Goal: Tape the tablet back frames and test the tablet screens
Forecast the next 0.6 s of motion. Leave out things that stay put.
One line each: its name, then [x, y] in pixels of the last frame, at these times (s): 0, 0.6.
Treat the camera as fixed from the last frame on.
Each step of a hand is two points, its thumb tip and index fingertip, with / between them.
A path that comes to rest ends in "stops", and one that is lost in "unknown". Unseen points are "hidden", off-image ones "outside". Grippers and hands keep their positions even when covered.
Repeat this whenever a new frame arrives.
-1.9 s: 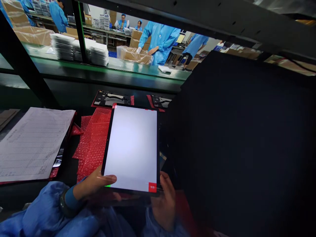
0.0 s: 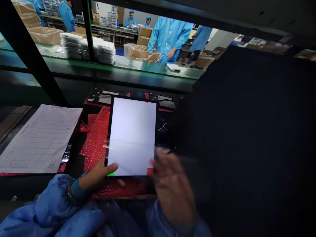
left hand: [119, 163]/[127, 165] [102, 152]/[125, 158]
right hand: [172, 172]/[161, 155] [117, 193]/[115, 176]

